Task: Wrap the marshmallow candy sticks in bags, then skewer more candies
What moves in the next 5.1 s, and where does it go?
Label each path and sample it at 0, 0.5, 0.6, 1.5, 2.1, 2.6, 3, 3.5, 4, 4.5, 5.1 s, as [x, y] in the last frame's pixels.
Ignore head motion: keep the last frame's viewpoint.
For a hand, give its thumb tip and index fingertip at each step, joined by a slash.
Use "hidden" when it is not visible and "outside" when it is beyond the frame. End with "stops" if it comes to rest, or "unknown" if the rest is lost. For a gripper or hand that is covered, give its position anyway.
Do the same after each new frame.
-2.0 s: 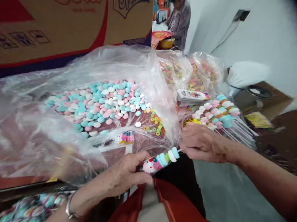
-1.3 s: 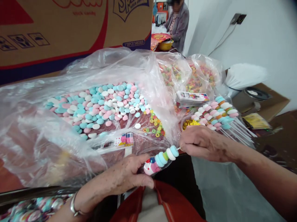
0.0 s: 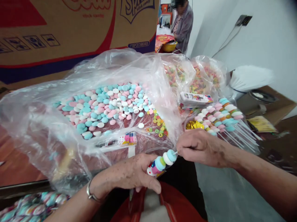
pastel marshmallow skewer with green candy ring: [157, 166] [154, 174] [154, 172] [161, 175] [155, 180] [147, 192] [145, 192] [140, 195] [169, 144] [171, 138] [155, 160]
clear printed candy bag: [146, 175] [148, 180] [148, 179] [160, 178] [153, 184] [145, 195] [142, 196] [137, 198] [170, 143] [173, 138] [154, 164]
left hand: [165, 194]/[164, 174] [172, 187]/[171, 171] [173, 182]/[169, 168] [164, 157]/[164, 170] [161, 164]/[160, 168] [156, 178]/[160, 175] [162, 178]/[161, 188] [162, 179]/[155, 190] [175, 143]/[179, 147] [181, 133]/[178, 142] [165, 141]/[163, 146]
right hand: [180, 150]/[190, 158] [165, 161]/[174, 164] [166, 161]/[174, 163] [168, 163]/[169, 138] [162, 163]/[163, 171] [158, 181]/[155, 181] [163, 167]/[161, 178] [165, 178]/[155, 171] [203, 124]/[194, 124] [201, 128]/[201, 132] [169, 137]/[166, 144]

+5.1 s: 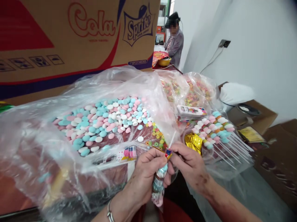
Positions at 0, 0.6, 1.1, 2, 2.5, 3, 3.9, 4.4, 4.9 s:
pastel marshmallow skewer with green candy ring: [160, 178] [146, 178] [142, 200] [133, 139] [76, 161] hidden hidden hidden hidden
clear printed candy bag: [159, 182] [145, 182] [139, 202] [132, 137] [76, 158] hidden hidden hidden hidden
gold twist tie: [165, 153] [151, 154] [148, 156] [141, 161] hidden hidden hidden hidden hidden
clear printed candy bag: [115, 157] [115, 157] [115, 157] [115, 157] [115, 157] [115, 157] [117, 163] [122, 163] [124, 162]
left hand: [168, 157]/[166, 163] [159, 157]/[157, 161] [166, 199]/[161, 191] [100, 142]/[130, 140] [89, 167]/[88, 170] unknown
right hand: [172, 153]/[168, 160] [162, 168]/[152, 166] [159, 187]/[154, 188] [149, 155]/[148, 164] [132, 183]/[127, 192] [150, 158]/[146, 160] [132, 153]/[127, 155] [135, 152]/[133, 153] [142, 154]/[138, 156]

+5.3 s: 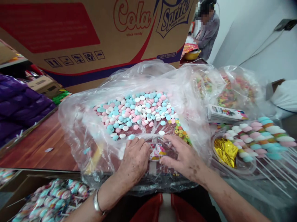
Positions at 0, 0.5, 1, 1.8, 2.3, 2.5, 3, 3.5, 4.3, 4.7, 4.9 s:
pastel marshmallow skewer with orange candy ring: hidden hidden hidden [276, 133] [215, 146] [204, 144] [198, 151] [185, 159] [171, 179] [167, 182] [167, 181]
clear printed candy bag: [148, 152] [162, 151] [174, 152] [174, 153] [165, 152] [162, 153] [162, 156] [166, 165] [165, 190] stops
left hand: [149, 148]/[148, 154] [167, 150]/[162, 157] [177, 153]/[172, 159] [177, 151]/[174, 158] [171, 148]/[170, 159] [170, 150]/[169, 161] [170, 151]/[167, 163] [181, 176]/[181, 177] [198, 186]/[190, 163] [184, 189]/[181, 180] [184, 187]/[181, 175]
right hand: [165, 153]/[162, 140] [177, 145]/[176, 152] [191, 147]/[193, 155] [286, 153]/[280, 156] [262, 158]/[249, 150] [244, 152]/[232, 145] [239, 157]/[225, 152] [217, 152]/[208, 152] [186, 168]/[190, 173] [184, 166]/[190, 170] [182, 165]/[187, 169]

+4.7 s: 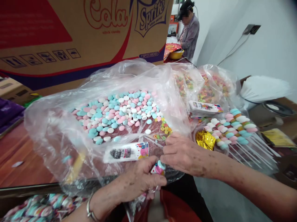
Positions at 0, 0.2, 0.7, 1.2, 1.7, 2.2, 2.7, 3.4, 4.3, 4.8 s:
pastel marshmallow skewer with orange candy ring: [150, 180] [149, 179] [145, 176] [146, 177] [145, 185] [140, 189] [138, 182] [141, 174] [141, 176] [158, 180]
clear printed candy bag: [143, 191] [144, 190] [141, 181] [141, 183] [139, 194] [136, 195] [135, 189] [139, 179] [138, 182] [155, 183]
left hand: [166, 184]/[164, 176] [166, 182]/[165, 171] [165, 178]/[160, 168] [164, 178]/[160, 166] [165, 194]/[165, 170] [157, 170]/[160, 172] [147, 153]/[152, 160] [142, 148]/[146, 149] [155, 157]/[153, 170] [169, 173]/[163, 173]
right hand: [165, 162]/[171, 165] [163, 162]/[168, 164] [160, 163]/[167, 165] [160, 163]/[169, 164] [154, 165]/[159, 167] [154, 165]/[161, 167] [150, 153]/[142, 138] [148, 155]/[150, 159] [166, 150]/[158, 147] [170, 173]/[169, 171]

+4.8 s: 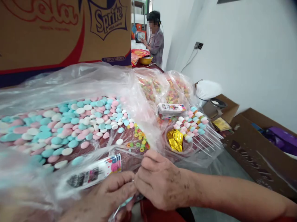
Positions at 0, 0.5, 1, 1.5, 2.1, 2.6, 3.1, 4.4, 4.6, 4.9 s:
pastel marshmallow skewer with orange candy ring: [125, 202] [122, 176] [128, 177] [129, 188] [122, 198] [111, 218] [121, 160] hidden hidden hidden
clear printed candy bag: [122, 208] [121, 178] [126, 182] [127, 195] [118, 207] outside [119, 164] hidden hidden hidden
gold twist tie: hidden hidden [176, 137] [133, 157] [125, 165] [128, 159] [131, 153] hidden hidden hidden
left hand: [138, 188]/[131, 191] [133, 169]/[130, 180] [137, 163]/[135, 174] [135, 161]/[135, 166] [137, 170]/[137, 174] [132, 206]/[134, 201] [130, 168]/[135, 165] unknown
right hand: [139, 188]/[141, 185] [175, 142]/[178, 148] [177, 138]/[179, 144] [141, 158]/[140, 167] [138, 182]/[132, 182] [133, 195]/[128, 202] [133, 146]/[135, 151] [137, 152]/[136, 154] [135, 157]/[133, 160] [137, 159]/[135, 162]

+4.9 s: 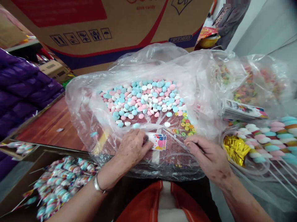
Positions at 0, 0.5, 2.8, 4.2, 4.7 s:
clear printed candy bag: [147, 141] [148, 140] [161, 140] [151, 142] [150, 142]
pastel marshmallow skewer with yellow candy rings: hidden hidden [284, 140] [198, 139] [195, 142]
left hand: [151, 141]/[146, 140] [148, 137]/[147, 142] [170, 138]/[167, 140] [159, 137]/[163, 141] [159, 137]/[163, 140]
right hand: [190, 143]/[185, 145] [181, 143]/[175, 143] outside [241, 151]/[231, 148] [233, 147]/[226, 148]

